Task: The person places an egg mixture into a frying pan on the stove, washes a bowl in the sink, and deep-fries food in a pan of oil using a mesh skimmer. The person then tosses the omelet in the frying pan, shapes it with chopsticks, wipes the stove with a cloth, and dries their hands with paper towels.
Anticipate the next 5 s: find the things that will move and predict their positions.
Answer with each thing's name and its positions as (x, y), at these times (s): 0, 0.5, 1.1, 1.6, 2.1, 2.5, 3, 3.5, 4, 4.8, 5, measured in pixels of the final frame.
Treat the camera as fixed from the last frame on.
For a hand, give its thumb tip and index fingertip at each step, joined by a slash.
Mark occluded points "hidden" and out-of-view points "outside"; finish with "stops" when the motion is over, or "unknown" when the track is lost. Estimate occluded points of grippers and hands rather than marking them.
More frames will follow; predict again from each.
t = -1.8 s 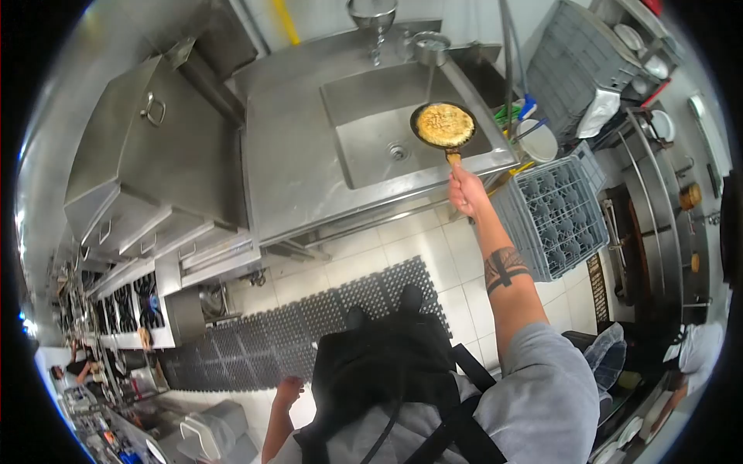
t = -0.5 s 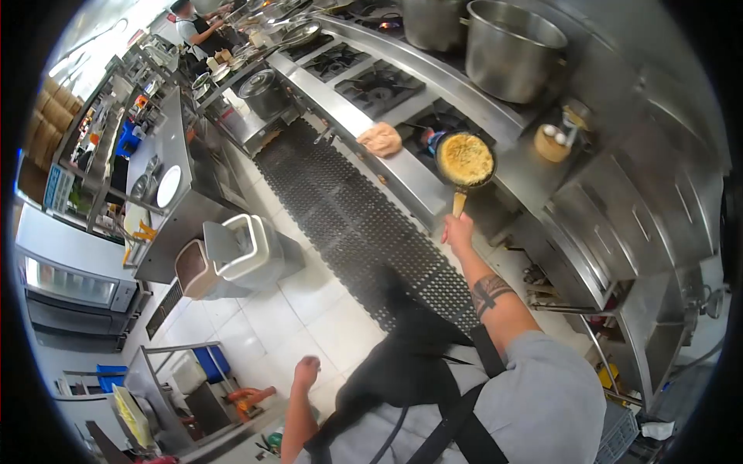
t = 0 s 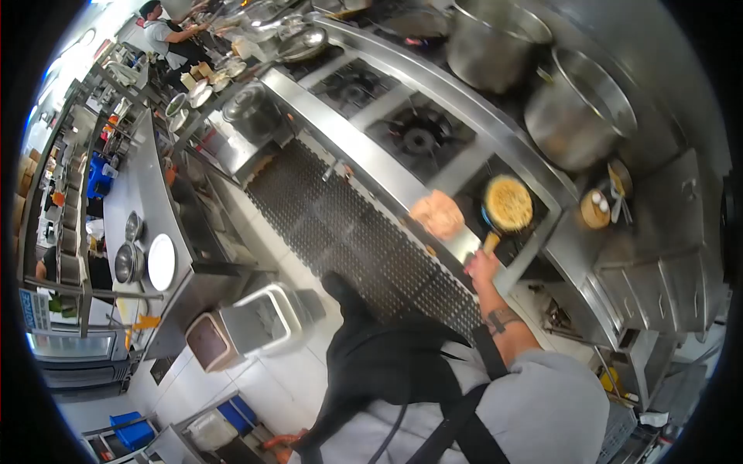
long wooden chopstick: hidden (316, 3) outside (239, 29) (403, 112) (507, 158) (530, 169) (524, 170) (523, 174) (532, 190) (525, 195)
long wooden chopstick: hidden (318, 4) outside (241, 30) (405, 118) (541, 228) (560, 236) (558, 229) (556, 239) (577, 246) (577, 248)
left hand: (329, 406)/(329, 406) (237, 236)/(239, 239) (203, 197)/(204, 206) (250, 78)/(264, 84) (374, 171)/(370, 179) (438, 178)/(458, 171) (449, 183)/(470, 175) (444, 183)/(459, 174) (434, 185)/(453, 174) (437, 201)/(464, 193) (439, 206)/(464, 199)
right hand: (478, 249)/(478, 252) (412, 143)/(419, 143) (328, 4)/(328, 12) (254, 86)/(250, 92) (404, 162)/(400, 160) (526, 266)/(533, 254) (541, 263)/(543, 249) (538, 253)/(537, 239) (533, 265)/(530, 251) (560, 264)/(554, 258) (564, 263)/(558, 259)

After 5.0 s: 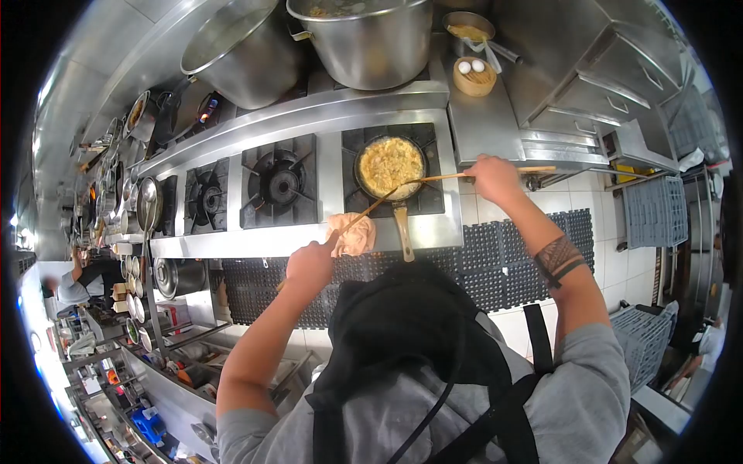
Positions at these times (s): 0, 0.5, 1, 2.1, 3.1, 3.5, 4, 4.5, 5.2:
long wooden chopstick: (351, 224) (349, 203) (354, 178) (326, 210) (371, 208) (362, 211) (357, 191) (359, 178) (330, 206)
long wooden chopstick: (470, 174) (470, 167) (462, 155) (447, 185) (470, 142) (468, 152) (480, 158) (471, 154) (451, 174)
left hand: (323, 261)/(337, 230) (314, 252)/(327, 220) (327, 213)/(337, 187) (301, 245)/(309, 219) (343, 248)/(352, 219) (337, 250)/(341, 223) (332, 223)/(341, 198) (326, 221)/(339, 194) (305, 246)/(312, 216)
right hand: (480, 177)/(471, 177) (477, 174)/(467, 172) (463, 157)/(456, 156) (449, 190)/(439, 188) (470, 143)/(469, 143) (466, 155)/(464, 154) (483, 163)/(478, 161) (474, 164)/(467, 158) (454, 180)/(447, 177)

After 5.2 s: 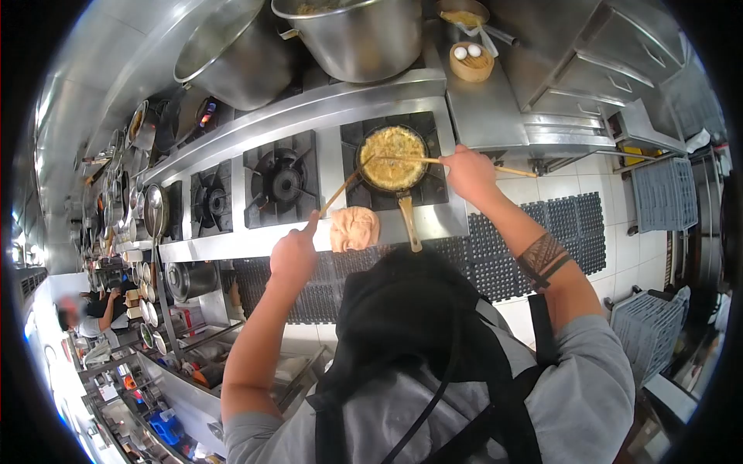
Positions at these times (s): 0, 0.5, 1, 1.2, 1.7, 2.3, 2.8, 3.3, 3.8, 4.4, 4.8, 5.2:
long wooden chopstick: (330, 202) (343, 212) (357, 213) (360, 214) (343, 209) (154, 271) (138, 289) (128, 177) (131, 189) stops
long wooden chopstick: (450, 162) (468, 168) (480, 157) (481, 151) (455, 180) (150, 275) (135, 291) (124, 180) (128, 192) stops
mesh skimmer: (137, 122) (137, 122) (137, 122) (137, 122) (137, 122) (137, 122) (137, 122) (137, 122) (137, 122) (110, 260) (193, 449) outside
fried spring roll: (136, 122) (136, 122) (136, 122) (136, 122) (136, 122) (136, 122) (136, 122) (136, 122) (136, 122) (108, 271) (194, 454) (211, 463)
left hand: (305, 243)/(311, 213) (317, 247)/(326, 218) (326, 251)/(335, 220) (329, 250)/(339, 219) (309, 271)/(310, 247) (196, 298)/(204, 294) (165, 318)/(172, 315) (189, 337)/(195, 340) (182, 345)/(188, 347) (241, 379)/(248, 379) (341, 393)/(347, 394) (386, 337)/(391, 335)
right hand: (453, 169)/(446, 165) (472, 172)/(463, 170) (479, 161)/(478, 161) (482, 153)/(481, 154) (488, 203)/(479, 189) (193, 289)/(196, 287) (157, 289)/(160, 293) (140, 168)/(141, 170) (131, 137)/(131, 141) (116, 251)/(119, 254) (183, 422)/(184, 421) (209, 458)/(208, 458)

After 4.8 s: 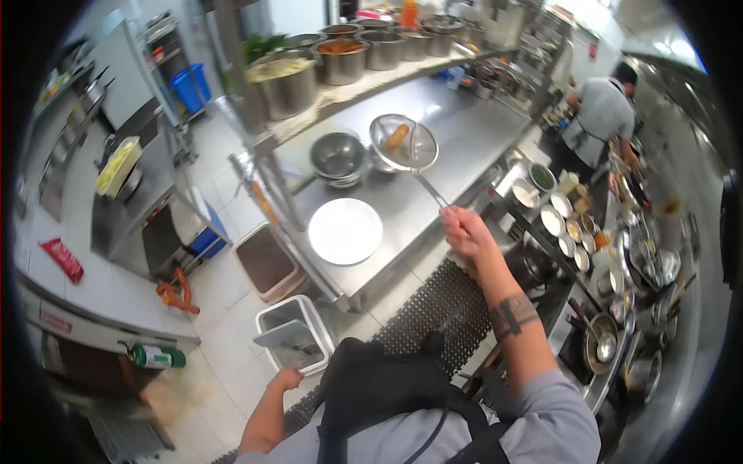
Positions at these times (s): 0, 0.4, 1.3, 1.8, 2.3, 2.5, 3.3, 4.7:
mesh skimmer: (404, 143) (352, 111) (392, 106) (567, 252) (657, 374) stops
fried spring roll: (397, 138) (362, 141) (294, 152) hidden hidden hidden hidden hidden
left hand: (303, 382)/(298, 381) (316, 454)/(313, 454) (323, 413)/(326, 420) (326, 376)/(321, 376) (391, 333)/(388, 331) (405, 320)/(403, 321) (419, 305)/(414, 303) (424, 307)/(418, 303)
right hand: (451, 209)/(451, 216) (371, 138)/(373, 140) (419, 153)/(418, 158) (566, 333)/(561, 335) (648, 362)/(646, 361) (662, 361)/(656, 356) (484, 394)/(481, 395) (490, 400)/(486, 399)

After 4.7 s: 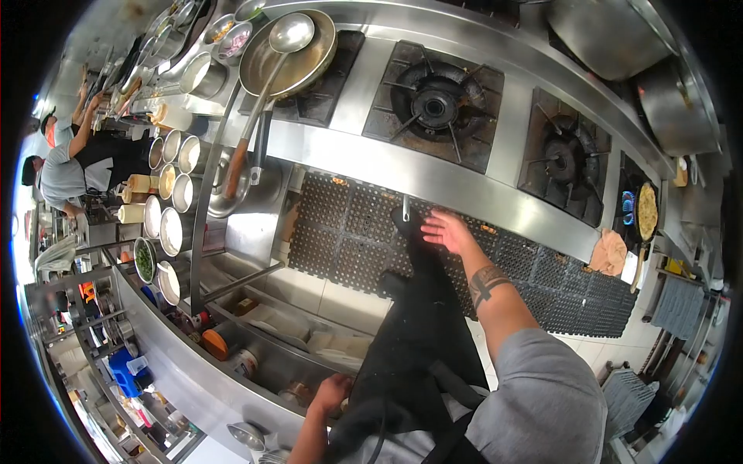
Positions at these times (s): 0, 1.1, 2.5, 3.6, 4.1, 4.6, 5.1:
peach cloth: (608, 253) (618, 246) (533, 82) (395, 37) (431, 184) (524, 221) (489, 195)
left hand: (350, 381)/(349, 380) (399, 316)/(399, 314) (428, 323)/(424, 322) (433, 367)/(431, 366) (440, 366)/(437, 361) (471, 418)/(469, 411) (452, 438)/(456, 423)
right hand: (434, 214)/(432, 214) (617, 246)/(619, 237) (514, 70)/(511, 65) (363, 45)/(367, 45) (454, 205)/(430, 197) (557, 244)/(546, 240) (513, 346)/(506, 338)

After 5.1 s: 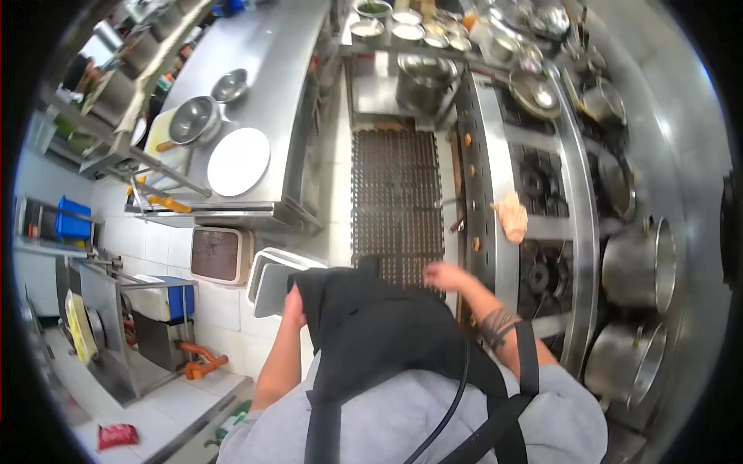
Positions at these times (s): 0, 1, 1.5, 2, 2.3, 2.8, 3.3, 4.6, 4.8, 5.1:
right hand: (426, 281)/(425, 275) (443, 341)/(442, 337) (407, 378)/(409, 373) (418, 414)/(421, 408) (423, 421)/(427, 414) (411, 416)/(414, 411) (414, 412)/(416, 406) (430, 413)/(432, 411) stops

